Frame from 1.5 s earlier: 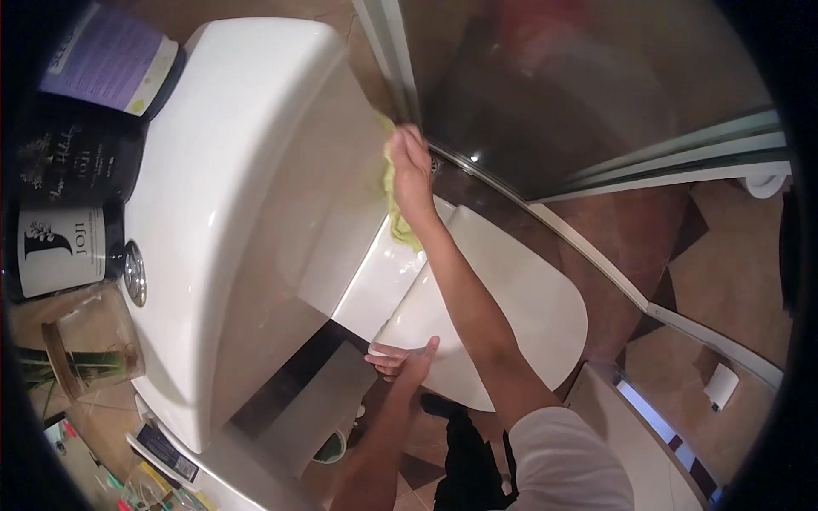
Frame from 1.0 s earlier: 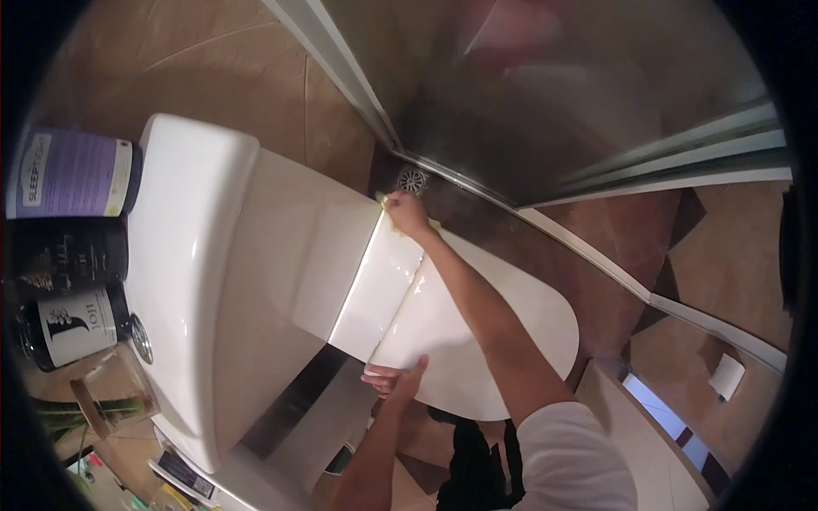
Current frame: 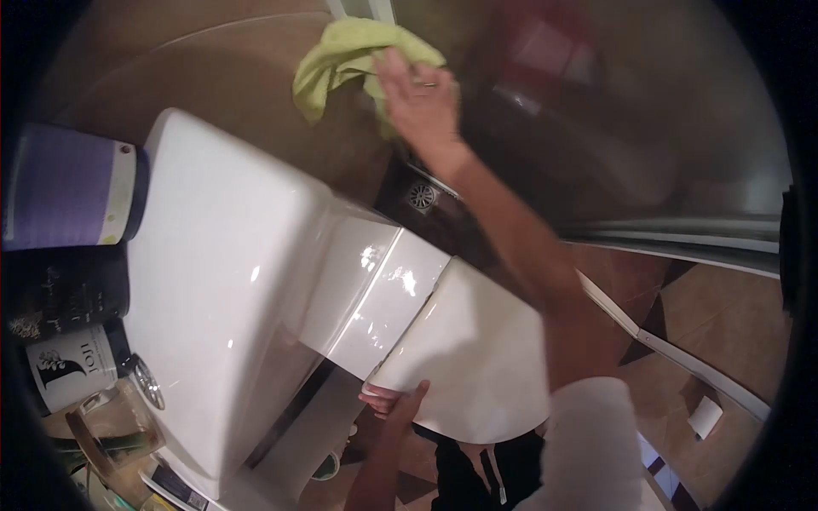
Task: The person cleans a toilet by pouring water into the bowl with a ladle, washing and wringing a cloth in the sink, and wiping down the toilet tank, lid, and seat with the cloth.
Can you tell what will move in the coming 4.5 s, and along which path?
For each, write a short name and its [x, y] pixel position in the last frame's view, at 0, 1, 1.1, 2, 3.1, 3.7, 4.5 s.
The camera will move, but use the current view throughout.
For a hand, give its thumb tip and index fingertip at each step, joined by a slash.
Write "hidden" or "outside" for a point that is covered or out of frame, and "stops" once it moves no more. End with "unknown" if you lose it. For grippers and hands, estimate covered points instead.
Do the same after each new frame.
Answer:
yellow-green cloth: [351, 57] [407, 198] [405, 170] [526, 221] [562, 208] [642, 126] [485, 220]
left hand: [427, 385]/[390, 390] [426, 384]/[364, 391] [426, 384]/[365, 391] [424, 382]/[364, 391] [427, 380]/[373, 390] [426, 379]/[389, 381] [426, 382]/[378, 386]
right hand: [399, 92]/[383, 67] [410, 159]/[412, 136] [410, 169]/[409, 146] [519, 238]/[507, 225] [559, 226]/[580, 193] [680, 178]/[695, 125] [483, 209]/[496, 208]

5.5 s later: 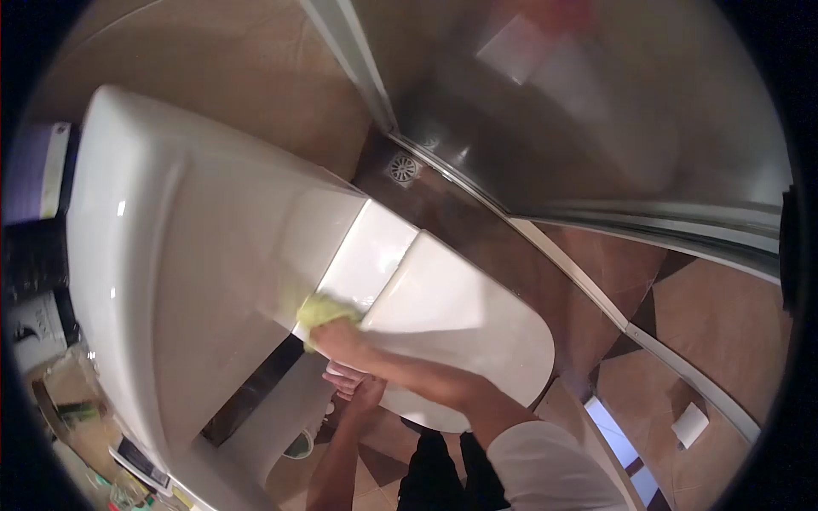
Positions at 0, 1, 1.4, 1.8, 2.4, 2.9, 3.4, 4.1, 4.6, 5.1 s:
yellow-green cloth: [322, 313] [371, 290] [329, 437] [299, 356] [345, 366] [297, 349] [339, 404] [372, 407] [357, 391] [367, 396]
left hand: [396, 375]/[354, 363] [372, 451]/[349, 443] [336, 441]/[351, 424] [331, 370]/[319, 360] [361, 378]/[351, 368] [296, 354]/[295, 349] [336, 402]/[328, 390] [371, 407]/[366, 397] [348, 385]/[340, 376] [347, 392]/[343, 382]
right hand: [320, 335]/[320, 325] [374, 302]/[367, 278] [343, 453]/[340, 433] [439, 399]/[452, 380] [440, 402]/[454, 384] [439, 403]/[450, 384] [438, 400]/[449, 383] [517, 403]/[536, 383] [518, 396]/[544, 381] [512, 407]/[537, 389]

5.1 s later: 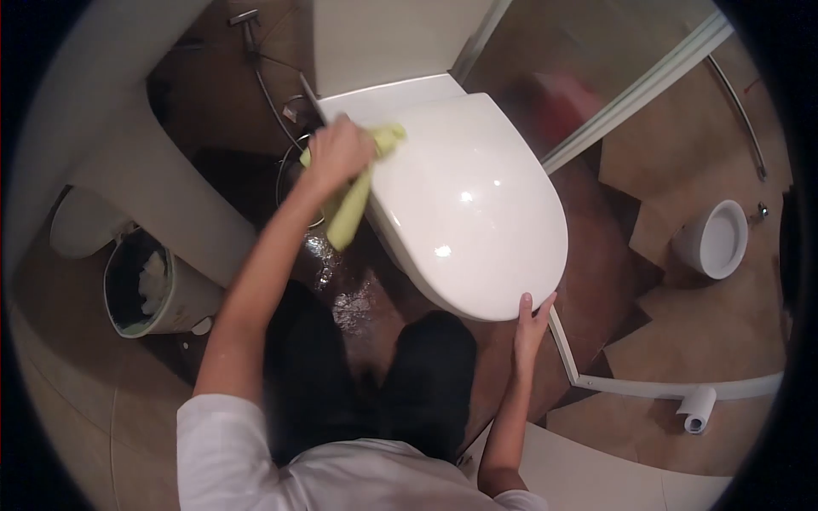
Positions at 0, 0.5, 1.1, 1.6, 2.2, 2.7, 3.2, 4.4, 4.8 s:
yellow-green cloth: [355, 185] [503, 243] [383, 257] [517, 198] [417, 106] [435, 105] [493, 260] [557, 212] [549, 311]
left hand: [360, 136]/[354, 137] [540, 273]/[537, 264] [365, 237]/[360, 237] [471, 205]/[468, 187] [401, 208]/[376, 170] [399, 208]/[378, 171] [401, 207]/[379, 172] [462, 318]/[496, 288] [458, 315]/[493, 287]
right hand: [528, 295]/[552, 289] [533, 305]/[549, 294] [529, 304]/[543, 296] [512, 209]/[541, 186] [393, 124]/[394, 114] [437, 125]/[436, 107] [469, 306]/[475, 266] [574, 231]/[571, 235] [558, 307]/[575, 290]

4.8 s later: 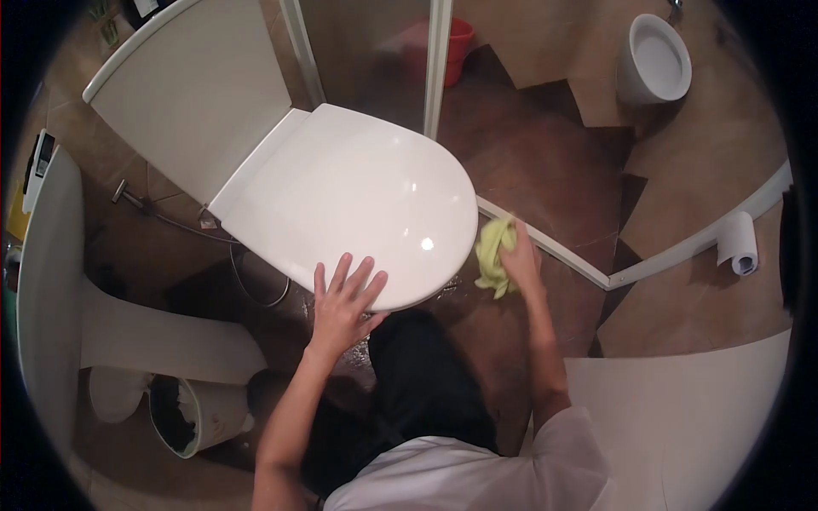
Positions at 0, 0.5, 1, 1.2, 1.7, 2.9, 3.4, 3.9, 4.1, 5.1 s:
yellow-green cloth: [495, 253] [467, 199] [493, 201] [451, 194] [418, 172] [212, 162] [257, 87] [225, 180] [288, 147] [436, 205]
white toilet lid: [358, 204] [358, 204] [333, 128] [237, 88] [226, 113] [181, 100] stops
left hand: [381, 314]/[385, 275] [380, 314]/[386, 274] [263, 213]/[240, 174] [140, 104]/[130, 94] [129, 132]/[118, 111] [257, 228]/[240, 238] [258, 227]/[241, 235] [265, 228]/[251, 232] [256, 228]/[239, 236] [254, 226]/[236, 233]
right hand: [500, 243]/[510, 215] [489, 210]/[459, 182] [513, 181]/[503, 164] [459, 181]/[460, 159] [410, 168]/[414, 144] [204, 206]/[187, 191] [259, 58]/[272, 30] [224, 208]/[212, 195] [303, 133]/[302, 124] [458, 188]/[453, 168]

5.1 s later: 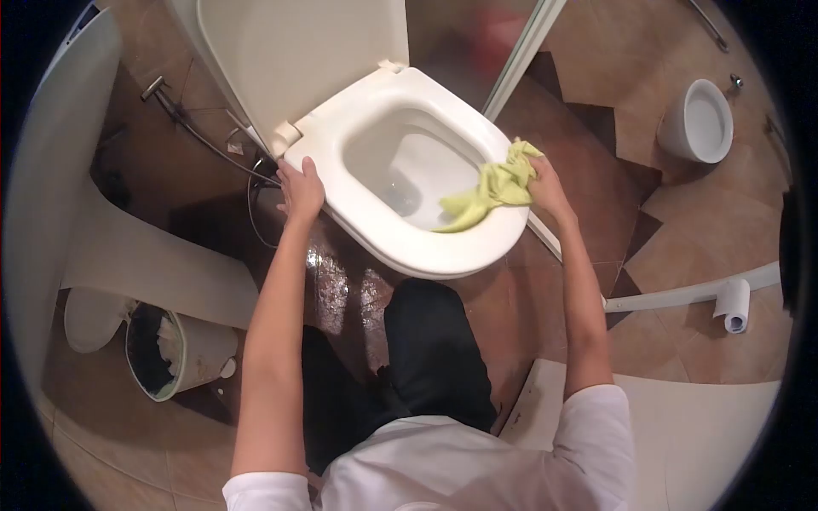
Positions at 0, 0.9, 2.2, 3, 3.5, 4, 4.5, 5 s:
yellow-green cloth: [496, 188] [494, 225] [575, 218] [473, 123] [455, 117] [295, 84] [301, 105] outside
white toilet seat: [409, 170] [409, 170] [433, 153] [329, 57] [316, 41] [315, 24] [316, 29] [324, 27]
left hand: [306, 157]/[277, 161] [408, 225]/[386, 188] [438, 251]/[428, 202] outside outside outside [203, 1]/outside outside
right hand: [521, 178]/[521, 159] [534, 214]/[542, 202] [591, 215]/[589, 204] [449, 137]/[448, 106] [442, 115]/[444, 97] [275, 135]/[261, 107] [291, 136]/[274, 111] [237, 16]/outside

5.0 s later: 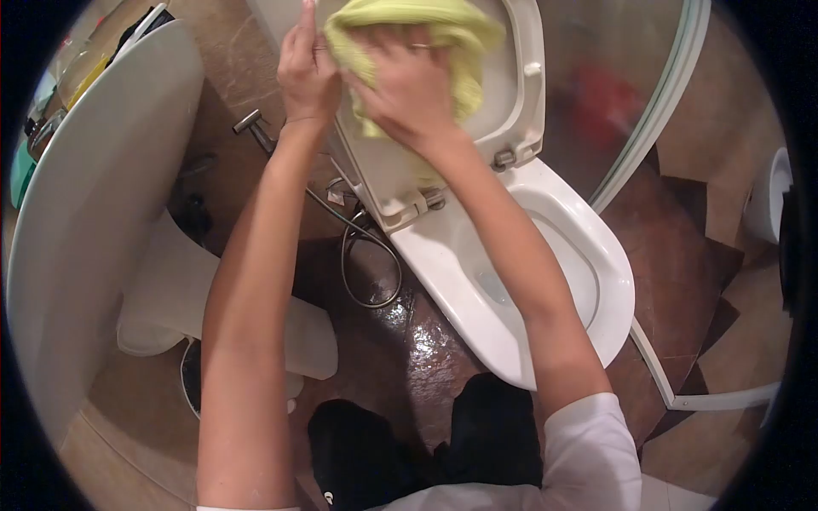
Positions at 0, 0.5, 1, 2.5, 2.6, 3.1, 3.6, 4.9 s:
yellow-green cloth: [422, 45] [360, 57] [388, 100] [449, 32] [456, 31] [499, 84] [505, 58] [513, 85]
white toilet seat: [447, 96] [430, 75] [423, 49] [428, 38] [430, 36] [433, 44] [429, 46] [437, 48]
left hand: [317, 33]/outside [306, 41]/[303, 8] [322, 69]/[293, 29] [327, 79]/[300, 41] stops
right hand: [355, 76]/[361, 33] [327, 89]/[323, 45] [342, 34]/[354, 7] outside outside [511, 40]/[522, 32] outside [509, 51]/[527, 33]

